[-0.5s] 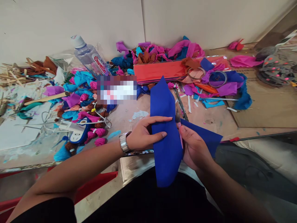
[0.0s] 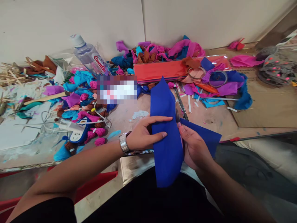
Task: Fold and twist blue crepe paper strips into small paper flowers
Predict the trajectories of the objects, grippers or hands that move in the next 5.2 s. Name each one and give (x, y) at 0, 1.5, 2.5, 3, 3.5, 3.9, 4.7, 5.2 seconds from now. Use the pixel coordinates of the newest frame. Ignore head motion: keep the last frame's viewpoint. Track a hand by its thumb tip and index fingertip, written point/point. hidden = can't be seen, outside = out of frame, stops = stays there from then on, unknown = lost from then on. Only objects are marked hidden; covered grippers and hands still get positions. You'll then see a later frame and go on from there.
blue crepe paper sheet: (167, 129) (168, 127) (163, 126) (162, 125) (163, 125) (163, 125) (165, 126) (165, 126)
left hand: (167, 136)/(171, 120) (166, 130)/(168, 111) (163, 121)/(163, 110) (160, 116)/(161, 111) (161, 120)/(162, 113) (161, 121)/(162, 113) (162, 124)/(164, 116) (163, 124)/(164, 116)
right hand: (178, 125)/(171, 125) (180, 122)/(174, 124) (176, 126)/(171, 127) (178, 125)/(172, 130) (177, 124)/(173, 132) (179, 124)/(173, 127) (180, 125)/(175, 132) (180, 126)/(175, 131)

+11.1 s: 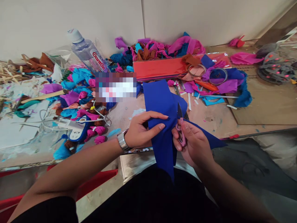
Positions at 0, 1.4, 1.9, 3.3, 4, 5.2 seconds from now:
blue crepe paper sheet: (167, 125) (166, 121) (165, 122) (165, 121) (165, 119) (166, 119)
left hand: (164, 127)/(167, 119) (162, 122)/(162, 104) (162, 121)/(163, 104) (162, 122)/(163, 104) (161, 121)/(162, 103) (163, 124)/(164, 106)

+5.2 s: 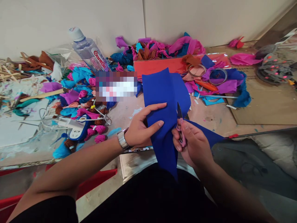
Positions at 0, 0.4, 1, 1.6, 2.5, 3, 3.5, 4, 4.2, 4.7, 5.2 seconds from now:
right hand: (182, 122)/(175, 125) (183, 121)/(176, 128) (181, 119)/(176, 126) (180, 119)/(176, 125) stops

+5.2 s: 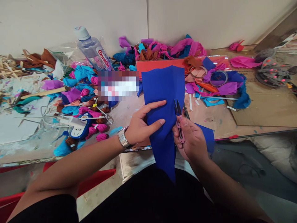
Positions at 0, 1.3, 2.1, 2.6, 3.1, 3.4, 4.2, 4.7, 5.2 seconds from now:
left hand: (165, 122)/(165, 102) (161, 116)/(159, 99) (161, 116)/(160, 98) (163, 117)/(161, 100) (164, 120)/(163, 101) (164, 121)/(163, 102) (165, 122)/(164, 102) stops

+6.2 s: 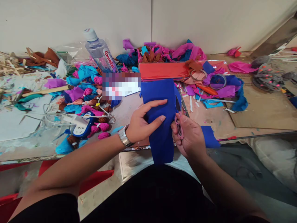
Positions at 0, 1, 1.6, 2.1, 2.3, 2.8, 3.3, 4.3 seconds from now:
right hand: (180, 115)/(174, 123) (181, 114)/(174, 120) (182, 113)/(175, 117) (180, 117)/(173, 120) (180, 117)/(174, 126) (179, 117)/(173, 121) (180, 115)/(172, 119) (181, 114)/(173, 116)

